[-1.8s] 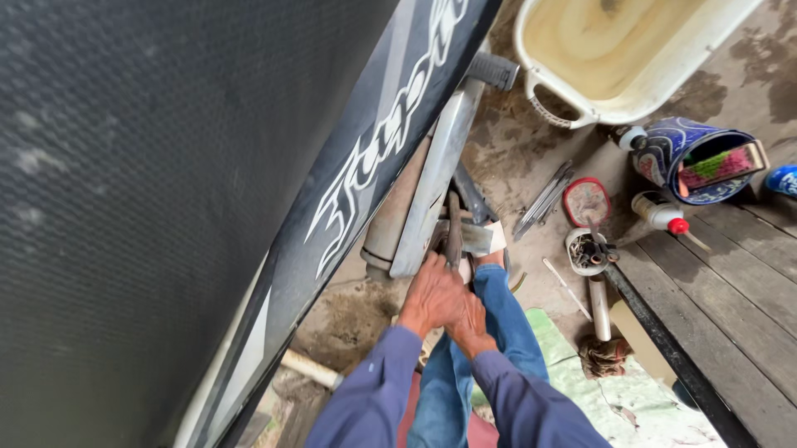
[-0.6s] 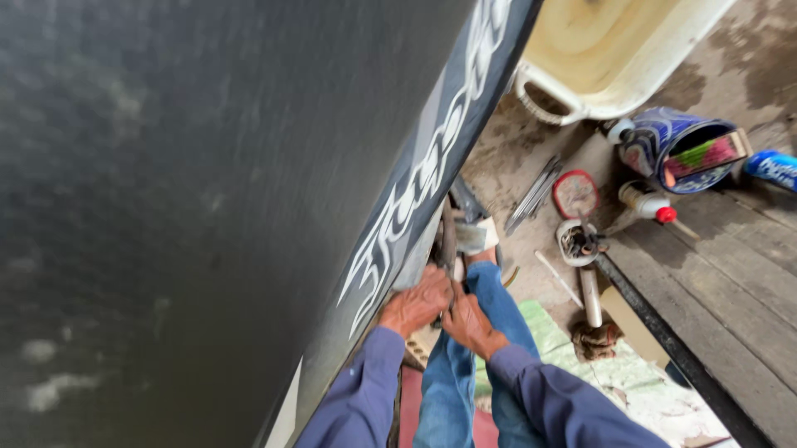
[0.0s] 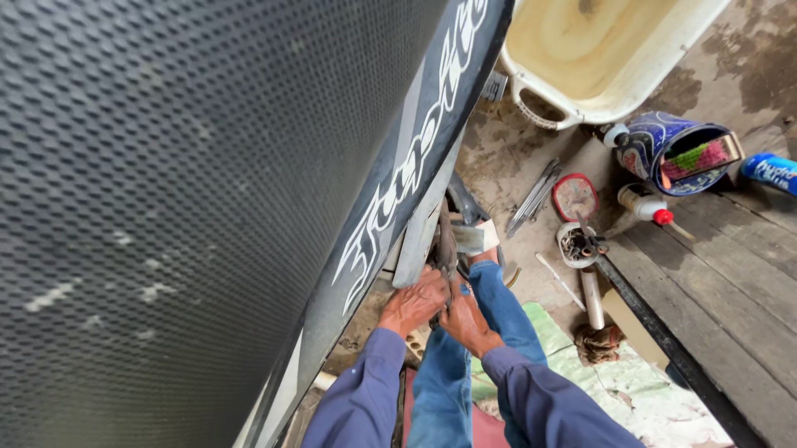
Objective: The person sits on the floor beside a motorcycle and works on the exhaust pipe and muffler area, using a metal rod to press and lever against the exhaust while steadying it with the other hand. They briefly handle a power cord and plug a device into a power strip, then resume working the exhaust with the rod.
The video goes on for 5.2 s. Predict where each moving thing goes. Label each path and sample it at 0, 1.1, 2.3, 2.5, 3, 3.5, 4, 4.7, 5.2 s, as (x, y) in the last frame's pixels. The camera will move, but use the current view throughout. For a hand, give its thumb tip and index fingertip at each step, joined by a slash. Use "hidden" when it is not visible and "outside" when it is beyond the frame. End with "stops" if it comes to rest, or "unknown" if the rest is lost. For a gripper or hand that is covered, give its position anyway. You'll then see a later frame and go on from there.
metal T-handle of screw press: (450, 284) (440, 291) (448, 279) (450, 277) (453, 279) (456, 275) (439, 259) (446, 259) (448, 264)
left hand: (437, 297)/(439, 297) (453, 306)/(446, 302) (468, 281)/(458, 281) (457, 275)/(447, 280) (453, 264)/(445, 274) (445, 259)/(446, 270) (427, 262)/(433, 270) (424, 267)/(431, 259) (426, 269)/(403, 262)
right hand: (446, 304)/(454, 269) (439, 285)/(441, 286) (461, 286)/(463, 292) (465, 282)/(466, 295) (461, 280)/(470, 293) (459, 271)/(472, 285) (432, 265)/(451, 258) (448, 257)/(465, 240) (411, 245)/(419, 225)

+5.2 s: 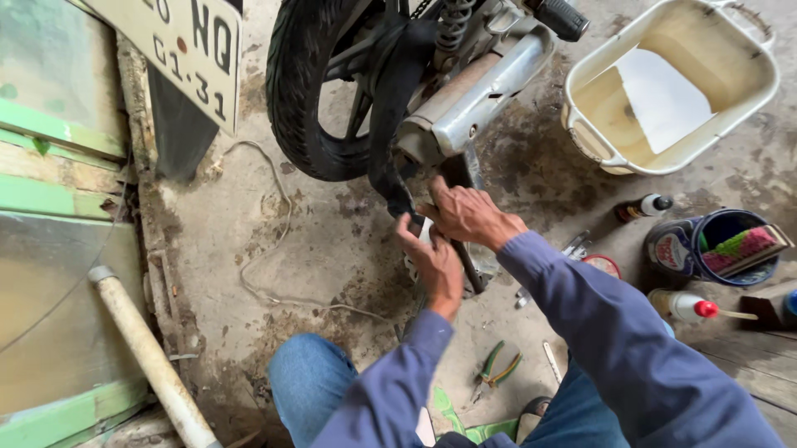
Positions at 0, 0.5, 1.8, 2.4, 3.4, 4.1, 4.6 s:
old electric iron with cord: hidden (419, 321) (427, 307) (433, 308) (442, 312) stops
left hand: (433, 228)/(410, 213) (459, 256)/(461, 233) (453, 237)/(456, 222) (469, 236)/(455, 229) (466, 234)/(458, 233) (465, 251)/(467, 218) (457, 251)/(469, 226)
right hand: (425, 207)/(442, 194) (486, 214)/(481, 206) (430, 287)/(434, 294) (430, 286)/(433, 295) (439, 295)/(444, 300) (438, 299)/(447, 307) (438, 301)/(449, 310)

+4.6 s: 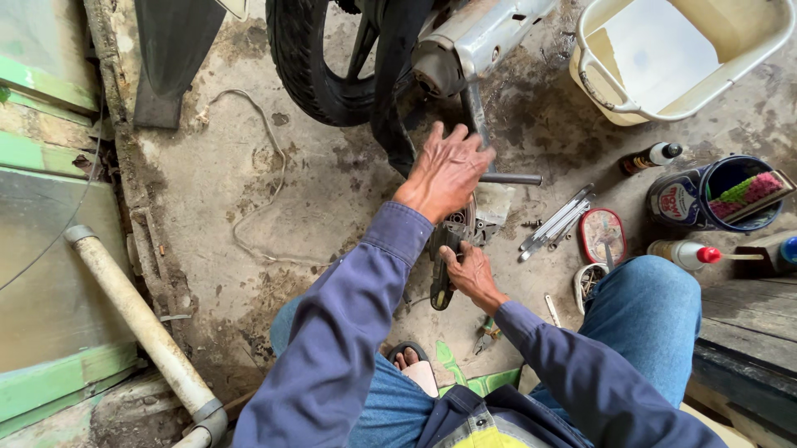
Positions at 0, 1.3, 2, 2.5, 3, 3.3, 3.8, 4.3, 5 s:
metal T-handle of screw press: (481, 178) (462, 178) (461, 175) (479, 177) (475, 177) (472, 176) (480, 177) (471, 177) (478, 182)
old electric iron with cord: (447, 259) (384, 262) (307, 212) stops
left hand: (465, 188)/(478, 161) (323, 161)/(321, 154) (395, 172)/(382, 152) (491, 144)/(479, 127) (488, 139)/(468, 136) (478, 187)/(451, 169) (466, 178)/(475, 155) (475, 164)/(464, 166) (484, 172)/(472, 159)
right hand: (441, 247)/(450, 258) (373, 258)/(387, 262) (368, 240)/(368, 233) (510, 204)/(520, 195) (507, 203)/(517, 202) (506, 202)/(516, 199) (502, 210)/(506, 207) (499, 205)/(507, 205) (506, 185)/(512, 190)

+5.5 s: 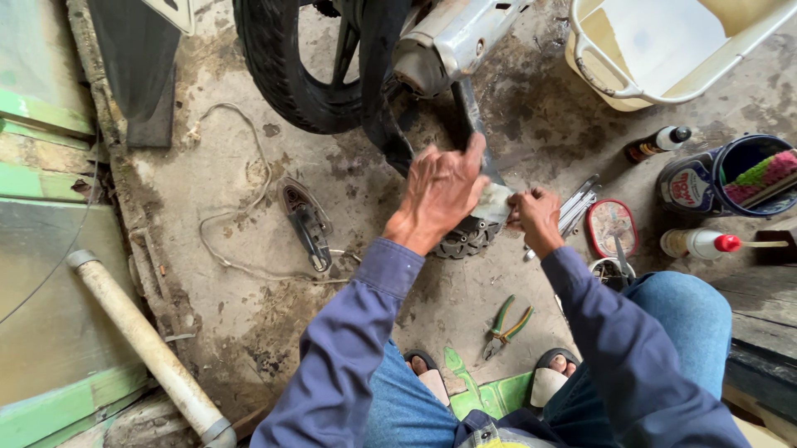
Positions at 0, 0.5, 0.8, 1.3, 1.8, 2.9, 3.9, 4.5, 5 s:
metal T-handle of screw press: (471, 172) (472, 181) (476, 188) (474, 168) (468, 173) (469, 166) (467, 173) (466, 185) (466, 185)
stained foil wrapper sheet: (489, 202) (482, 215) (481, 213) (481, 215) (482, 223) (482, 184) (467, 185) (481, 211) (473, 213)
left hand: (483, 178)/(477, 147) (476, 196)/(471, 174) (471, 158)/(456, 149) (488, 180)/(459, 177) (490, 181)/(462, 175) (480, 177)/(460, 173) (492, 234)/(486, 228) (460, 228)/(453, 232) (446, 227)/(442, 230)
right hand: (514, 194)/(516, 195) (505, 212)/(508, 213) (503, 214)/(510, 221) (506, 217)/(511, 223) (502, 226)/(508, 233) (519, 167)/(517, 173) (489, 230)/(487, 230) (458, 258)/(461, 249) (453, 262)/(456, 253)

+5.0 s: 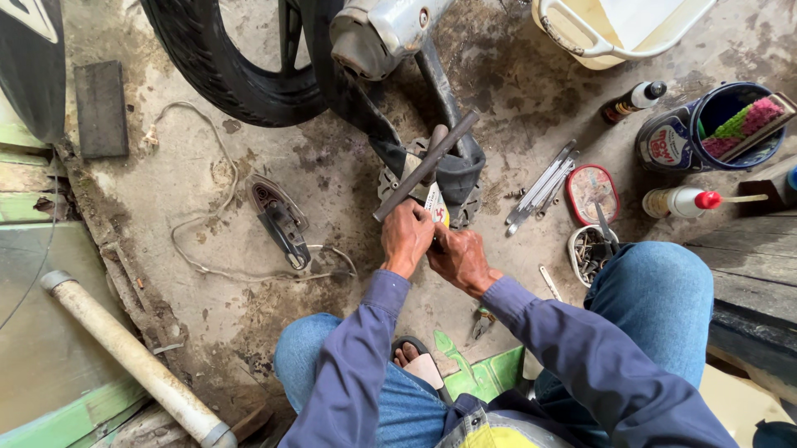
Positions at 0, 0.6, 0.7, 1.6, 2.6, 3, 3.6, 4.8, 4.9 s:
stained foil wrapper sheet: (432, 200) (438, 208) (440, 207) (437, 207) (456, 193) (445, 189) (435, 190) (420, 192) (417, 192)
left hand: (422, 209)/(419, 213) (430, 213)/(426, 215) (433, 214)/(429, 216) (424, 212)/(422, 216) (430, 203)/(424, 214) (399, 172)/(404, 172) (396, 189)/(396, 176) (371, 188)/(375, 195) (322, 208)/(292, 214)
right hand: (431, 245)/(434, 235) (469, 192)/(473, 175) (465, 181)/(468, 164) (458, 174)/(465, 169) (474, 154)/(467, 159) (460, 183)/(466, 177) (453, 184)/(461, 167) (460, 205)/(459, 190) (456, 205)/(457, 186)

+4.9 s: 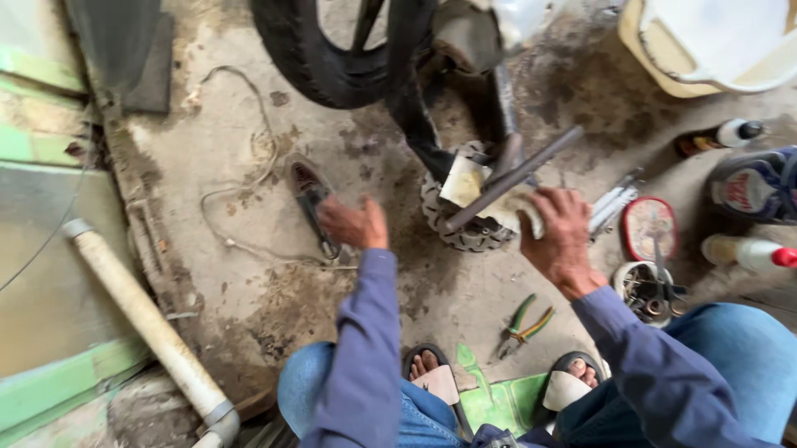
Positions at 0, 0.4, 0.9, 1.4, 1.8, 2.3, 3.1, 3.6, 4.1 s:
metal T-handle of screw press: (514, 177) (510, 177) (521, 172) (505, 170) (510, 173) (517, 172) (513, 176) (508, 172) (508, 159)
old electric iron with cord: (314, 207) (313, 197) (331, 207) (435, 255) (445, 248) (457, 238) (470, 212) stops
left hand: (364, 194)/(332, 195) (327, 204)/(298, 210) (334, 238)/(321, 225) (416, 300)/(402, 275) (430, 289)/(416, 268) (443, 276)/(431, 253) (472, 235)/(456, 226) stops
right hand: (520, 214)/(526, 193) (519, 145)/(533, 144) (563, 179)/(572, 163) (520, 216)/(518, 161) (533, 188)/(493, 163) (505, 187)/(508, 132) (514, 183)/(504, 128) (510, 184)/(562, 192) (501, 178)/(538, 203)

